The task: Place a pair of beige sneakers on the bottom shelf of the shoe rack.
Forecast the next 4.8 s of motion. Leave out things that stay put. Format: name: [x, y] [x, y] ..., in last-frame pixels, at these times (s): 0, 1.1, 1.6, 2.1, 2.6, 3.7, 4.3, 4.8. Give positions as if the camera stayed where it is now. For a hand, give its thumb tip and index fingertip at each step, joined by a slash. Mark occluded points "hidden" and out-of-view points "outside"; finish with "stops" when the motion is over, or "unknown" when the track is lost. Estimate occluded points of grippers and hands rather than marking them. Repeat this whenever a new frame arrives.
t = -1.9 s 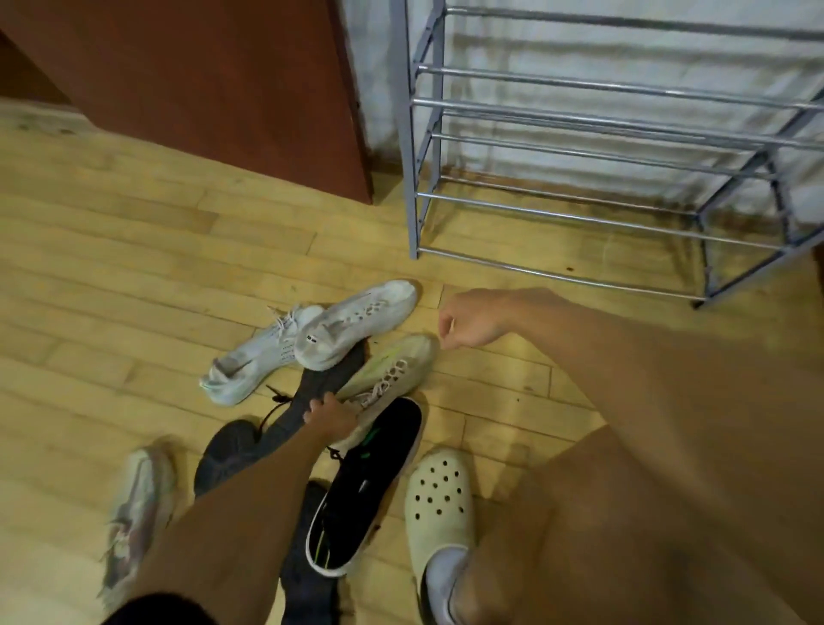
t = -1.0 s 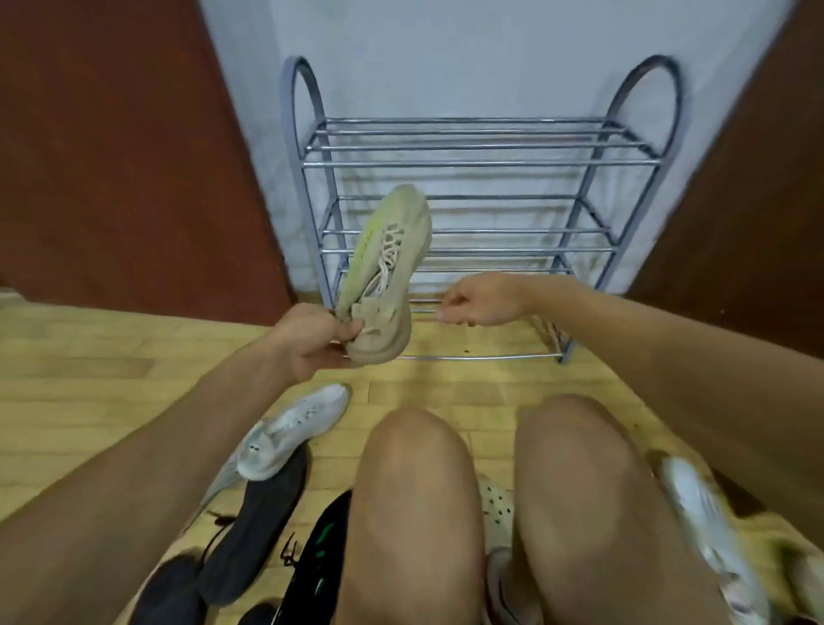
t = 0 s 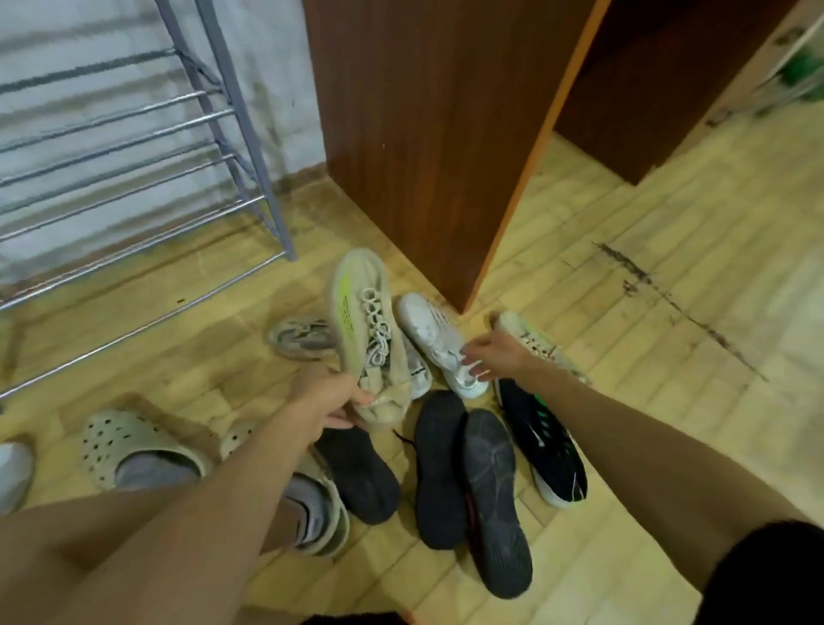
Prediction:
beige sneaker with lime stripe: [367, 338] [438, 343] [386, 358] [359, 374] [334, 355] [201, 243] stops
beige sneaker with lime stripe: [534, 343] [537, 349] [468, 391] [468, 395] [387, 343] [233, 224] [238, 229] [238, 229]
left hand: [376, 404]/[363, 385] [442, 389]/[433, 375] [393, 398]/[377, 388] [361, 414]/[348, 406] [347, 395]/[328, 389] [206, 265]/[202, 263] [212, 274]/[204, 285] [284, 311]/[283, 325]
right hand: [464, 353]/[464, 360] [559, 389]/[554, 386] [459, 420]/[455, 422] [461, 431]/[480, 443] [407, 390]/[418, 372] [260, 247]/[253, 245] [290, 273]/[298, 285] [358, 314]/[358, 295]

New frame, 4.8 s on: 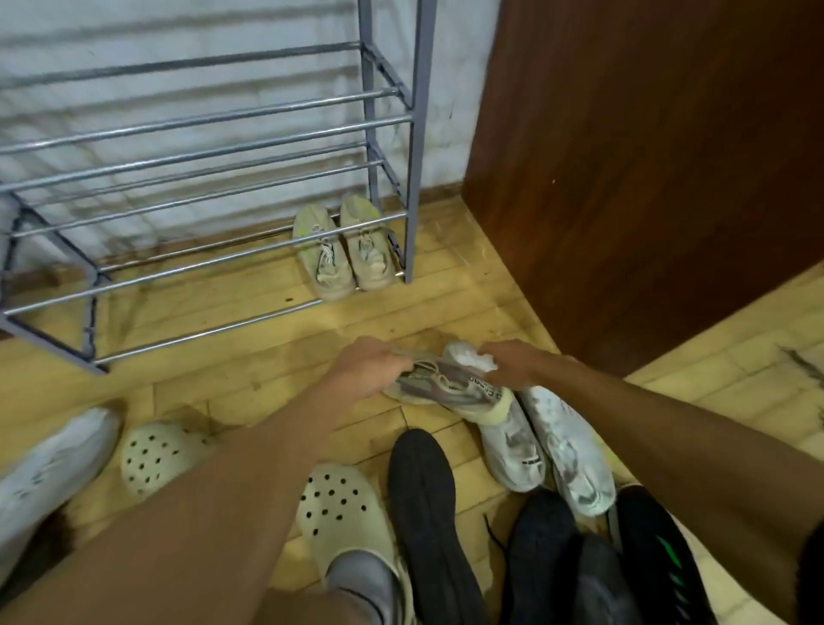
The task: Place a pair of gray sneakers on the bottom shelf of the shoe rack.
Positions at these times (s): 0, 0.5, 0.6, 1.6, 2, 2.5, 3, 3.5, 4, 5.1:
gray sneaker with cream sole: [448, 387] [431, 384] [431, 384] hidden hidden outside outside outside outside [146, 394]
left hand: [411, 363]/[404, 376] [406, 429]/[391, 436] [409, 426]/[394, 431] unknown
right hand: [481, 375]/[481, 348] [467, 393]/[478, 370] [461, 393]/[480, 362] unknown

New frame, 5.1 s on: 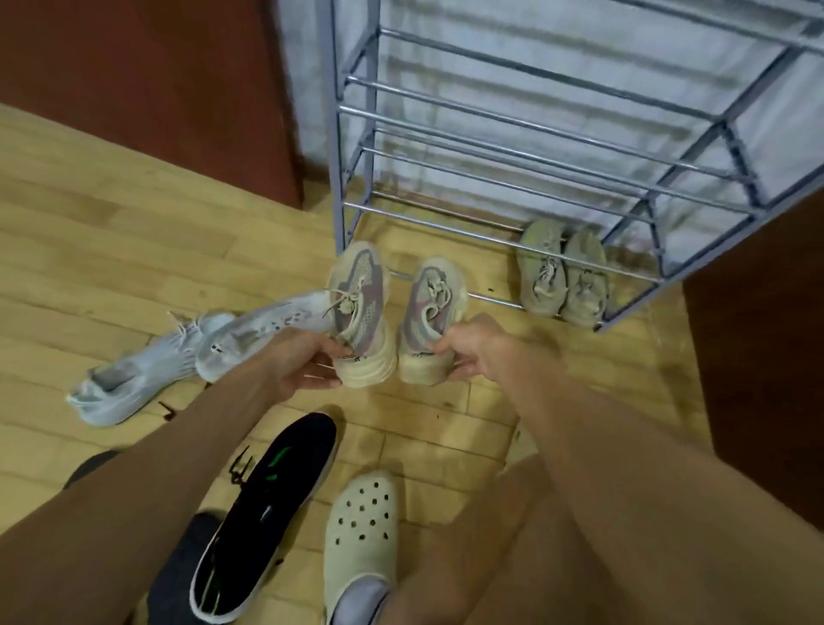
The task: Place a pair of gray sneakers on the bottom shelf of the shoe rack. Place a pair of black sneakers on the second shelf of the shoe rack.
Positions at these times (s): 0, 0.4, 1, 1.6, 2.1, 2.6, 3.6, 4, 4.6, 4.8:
gray sneaker with cream sole: [431, 320] [445, 268] [448, 247] [449, 237] stops
gray sneaker with cream sole: [360, 314] [394, 252] [410, 229] stops
black sneaker with green accents: [264, 513] [264, 513] [264, 513] [264, 513] [270, 507] [272, 516] [515, 181] [717, 319] [697, 523] [693, 589]
left hand: [349, 358]/[350, 354] [385, 288]/[382, 288] [392, 242]/[382, 242] [313, 375]/[311, 371] [214, 561]/[208, 545] [227, 569]/[216, 577] [466, 309]/[481, 303] outside/[761, 409] [724, 619]/[711, 606] outside
right hand: [422, 351]/[434, 340] [438, 286]/[447, 292] [449, 271]/[449, 273] [344, 356]/[347, 357] [252, 546]/[273, 520] [247, 513]/[257, 493] [549, 296]/[574, 275] [793, 437]/[808, 395] outside outside

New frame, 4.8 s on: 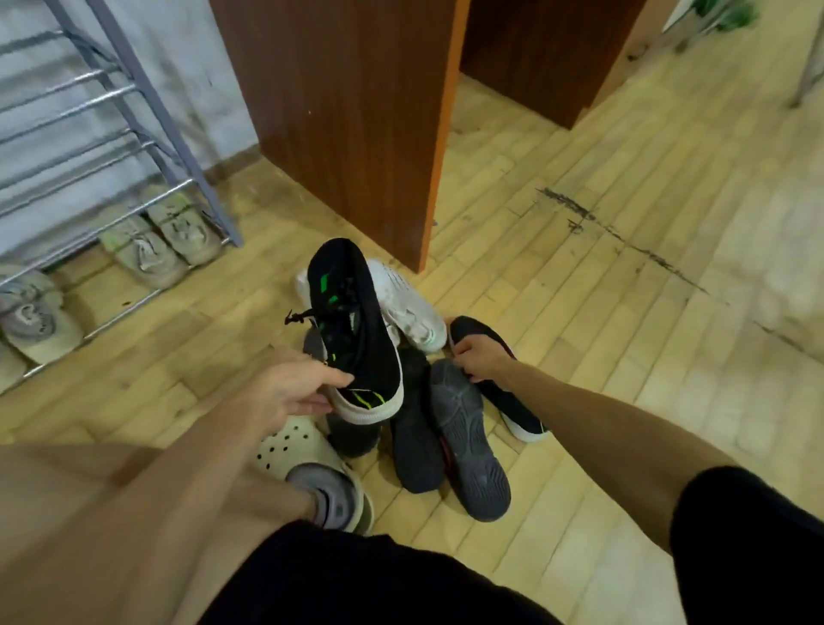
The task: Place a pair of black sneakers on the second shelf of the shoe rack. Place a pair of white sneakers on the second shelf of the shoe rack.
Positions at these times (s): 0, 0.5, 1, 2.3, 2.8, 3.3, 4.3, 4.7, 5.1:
black sneaker with green accents: [353, 330] [386, 367] [399, 341] [73, 239] [73, 191] [58, 186] stops
black sneaker with green accents: [500, 380] [496, 377] [503, 379] [153, 200] [119, 160] stops
left hand: [353, 383]/[342, 375] [372, 405]/[367, 401] [394, 375]/[383, 367] [71, 266]/[53, 261] [67, 209]/[59, 206] [64, 204]/[64, 211] [344, 356]/[337, 346] [332, 352]/[331, 335] [340, 335]/[348, 311]
right hand: [459, 364]/[459, 366] [505, 410]/[534, 403] [524, 422]/[527, 415] [212, 227]/[215, 226] [160, 180]/[162, 181] [166, 175]/[166, 173] [426, 336]/[433, 326] [406, 338]/[444, 316] [410, 340]/[430, 336]

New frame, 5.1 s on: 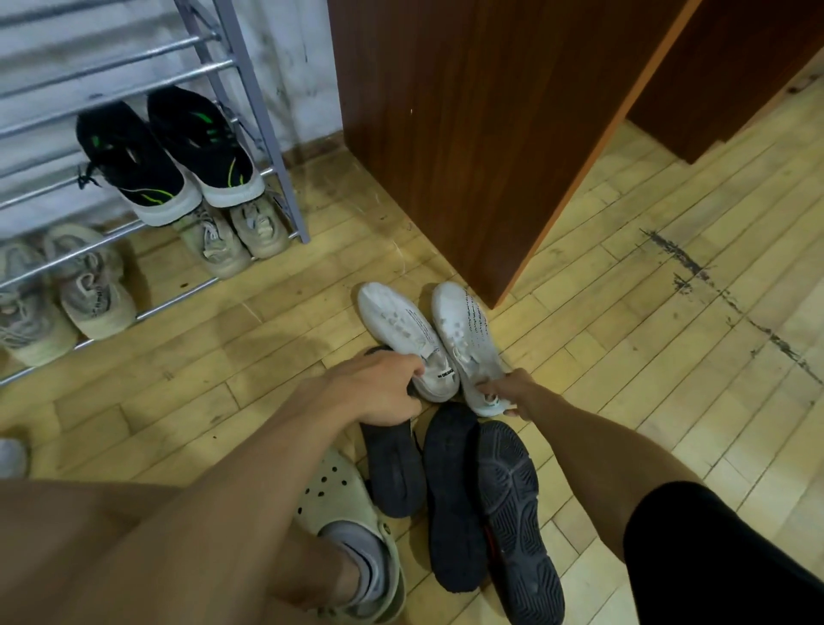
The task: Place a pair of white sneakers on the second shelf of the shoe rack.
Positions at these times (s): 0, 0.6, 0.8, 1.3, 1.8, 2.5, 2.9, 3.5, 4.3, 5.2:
white sneaker with green heel tab: [471, 348] [401, 247] [218, 189] hidden outside outside outside outside outside outside
left hand: [415, 401]/[424, 364] [395, 343]/[369, 333] [291, 273]/[242, 255] unknown
right hand: [475, 391]/[495, 387] [446, 308]/[443, 294] [318, 269]/[308, 257] unknown

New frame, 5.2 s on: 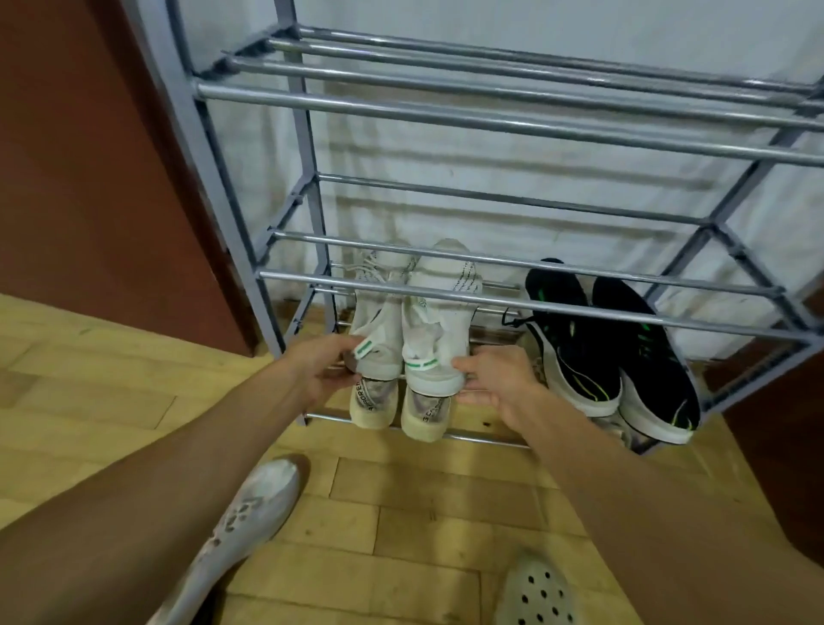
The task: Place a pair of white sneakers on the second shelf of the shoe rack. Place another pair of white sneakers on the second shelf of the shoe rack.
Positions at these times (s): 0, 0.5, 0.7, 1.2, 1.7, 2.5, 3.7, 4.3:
white sneaker with black heel mark: [232, 535] [232, 535] [232, 535] [232, 535] [232, 535] [217, 562] [611, 411] outside
left hand: [367, 346]/[368, 349] [337, 345]/[327, 362] [255, 384]/[255, 398] outside outside outside unknown
right hand: [450, 366]/[460, 361] [455, 378]/[460, 376] [412, 413]/[416, 417] outside outside outside unknown

